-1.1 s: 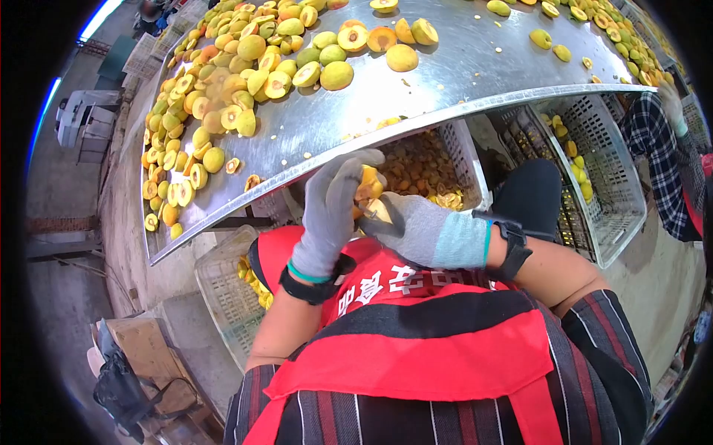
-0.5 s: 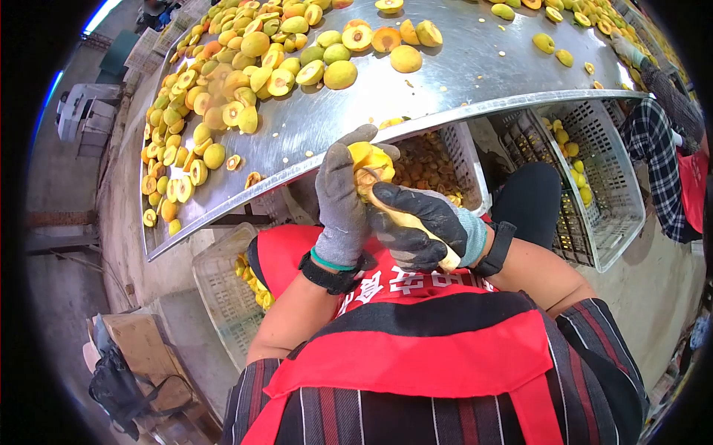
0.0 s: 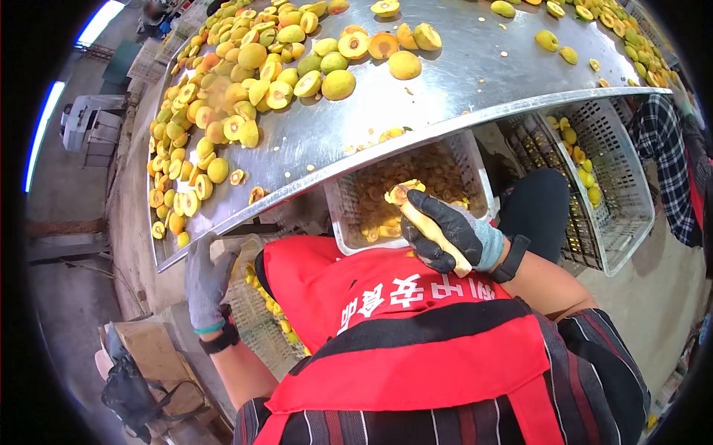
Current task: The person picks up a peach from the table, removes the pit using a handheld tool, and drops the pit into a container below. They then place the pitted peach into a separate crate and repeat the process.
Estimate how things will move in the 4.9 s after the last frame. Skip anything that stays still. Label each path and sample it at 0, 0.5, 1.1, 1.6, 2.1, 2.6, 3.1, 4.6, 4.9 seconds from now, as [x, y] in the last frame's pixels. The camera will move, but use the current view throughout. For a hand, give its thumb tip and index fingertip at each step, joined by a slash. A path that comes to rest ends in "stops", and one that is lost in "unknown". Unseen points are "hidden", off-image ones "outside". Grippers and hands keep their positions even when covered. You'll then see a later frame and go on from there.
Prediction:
wooden-handled pitting tool: [429, 228] [442, 218] [423, 233] [407, 219] [386, 228] [413, 261] [424, 245] [427, 208] [409, 184]
yellow-orange peach half: [338, 85] [350, 79] [356, 179] [359, 200] [361, 205] [375, 203] [345, 187] hidden hidden
pale yellow peach half: [309, 83] [309, 83] [309, 83] [309, 83] [309, 83] [309, 83] [309, 83] [378, 176] [359, 182]
peach pit with flesh: [402, 192] [420, 177] [399, 181] hidden hidden hidden hidden hidden hidden
left hand: [225, 248]/[210, 236] [361, 98]/[342, 67] [323, 178]/[349, 139] [333, 195]/[359, 157] [335, 178]/[360, 166] [364, 175]/[382, 166] [329, 173]/[334, 142] [367, 203]/[376, 150] [326, 182]/[354, 151]
right hand: [421, 193]/[410, 229] [430, 180]/[425, 220] [405, 203]/[396, 233] [380, 209]/[389, 221] [360, 239]/[369, 237] [374, 246]/[386, 263] [403, 208]/[404, 243] [407, 159]/[393, 186] [382, 186]/[392, 173]

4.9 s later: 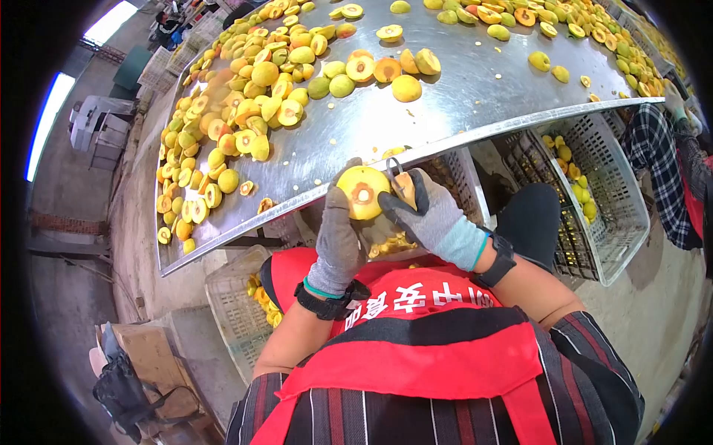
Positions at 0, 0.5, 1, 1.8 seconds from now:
wooden-handled pitting tool: [408, 194] [388, 217] [385, 236] [413, 259]
pale yellow peach half: [363, 191] [359, 200] [369, 214] [377, 207]
left hand: [335, 189]/[360, 164] [336, 206]/[351, 170] [349, 189]/[375, 191] [362, 184]/[382, 181]
right hand: [384, 194]/[393, 185] [370, 238]/[381, 225] [365, 254]/[366, 247] [376, 241]/[382, 259]

